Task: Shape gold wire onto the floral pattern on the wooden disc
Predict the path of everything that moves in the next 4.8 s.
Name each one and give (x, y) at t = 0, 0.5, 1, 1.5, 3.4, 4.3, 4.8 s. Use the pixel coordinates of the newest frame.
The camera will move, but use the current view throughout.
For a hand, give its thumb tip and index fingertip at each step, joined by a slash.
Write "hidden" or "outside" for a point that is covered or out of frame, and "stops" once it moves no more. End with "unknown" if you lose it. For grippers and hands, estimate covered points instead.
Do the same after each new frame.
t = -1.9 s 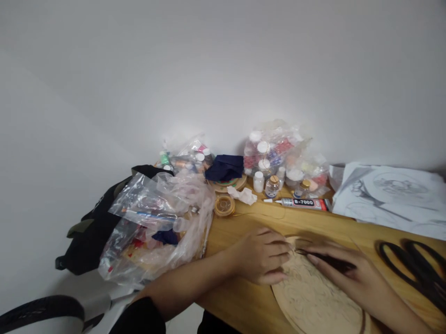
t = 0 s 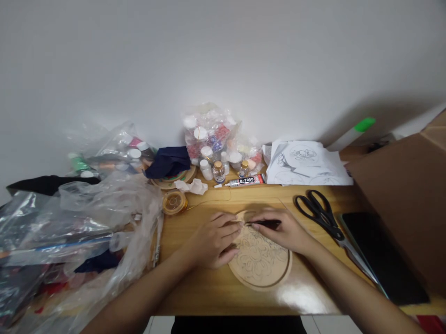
black tweezers: (263, 224) (262, 226) (262, 225) (251, 245) stops
stack of paper pattern drawings: (307, 164) (307, 164) (307, 164) (307, 164) (307, 164) (313, 155) (313, 161)
open cardboard box: (416, 199) (416, 199) (416, 199) (416, 199) hidden outside outside
left hand: (238, 249)/(244, 235) (234, 240)/(244, 227) (235, 177)/(242, 158) (228, 149)/(230, 135) (233, 166)/(237, 152) (309, 172)/(306, 161) (314, 182)/(311, 170)
right hand: (253, 225)/(246, 222) (254, 229)/(245, 225) (259, 227)/(249, 225) (259, 230)/(251, 234) unknown

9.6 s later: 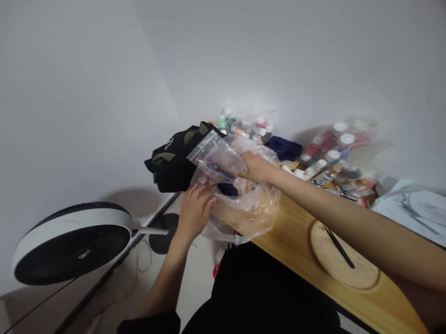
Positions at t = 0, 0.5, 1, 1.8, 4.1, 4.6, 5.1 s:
black-handled scissors: hidden hidden hidden outside hidden (382, 272) (372, 267)
clear zip bag with pens: hidden (239, 149) (259, 141) (233, 143) (229, 145) stops
large translucent plastic bag of craft supplies: (237, 195) (237, 189) (238, 183) (235, 182) (229, 174) stops
left hand: (211, 198)/(211, 195) (217, 205)/(213, 200) (218, 199)/(214, 188) (251, 219)/(250, 198) (320, 237)/(326, 229) (318, 227)/(321, 221) (328, 238)/(332, 226)

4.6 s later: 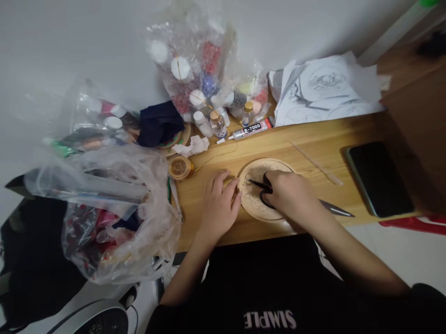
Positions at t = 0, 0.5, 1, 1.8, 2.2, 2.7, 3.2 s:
black-handled scissors: (296, 197) (291, 193) (286, 190) stops
left hand: (238, 192)/(239, 181) (252, 193)/(251, 176) (255, 195)/(253, 176) (258, 205)/(252, 180) stops
right hand: (266, 190)/(270, 188) (277, 186)/(279, 185) (274, 183)/(277, 183) stops

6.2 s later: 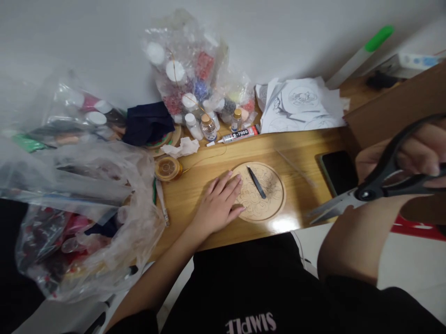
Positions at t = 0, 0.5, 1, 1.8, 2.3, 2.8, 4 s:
black-handled scissors: hidden hidden (360, 178) (373, 171) (357, 162) (346, 165) (336, 167)

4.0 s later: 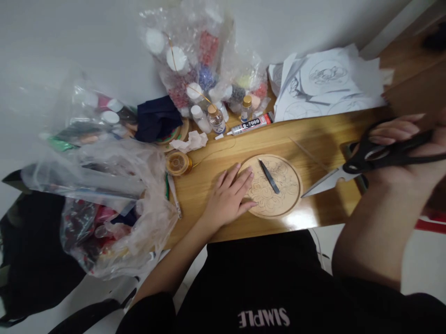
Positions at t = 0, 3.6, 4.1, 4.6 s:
black-handled scissors: (368, 158) (389, 164) (418, 205) outside
left hand: (256, 202)/(253, 175) (254, 201)/(248, 178) (296, 218)/(295, 187) (335, 236)/(356, 219)

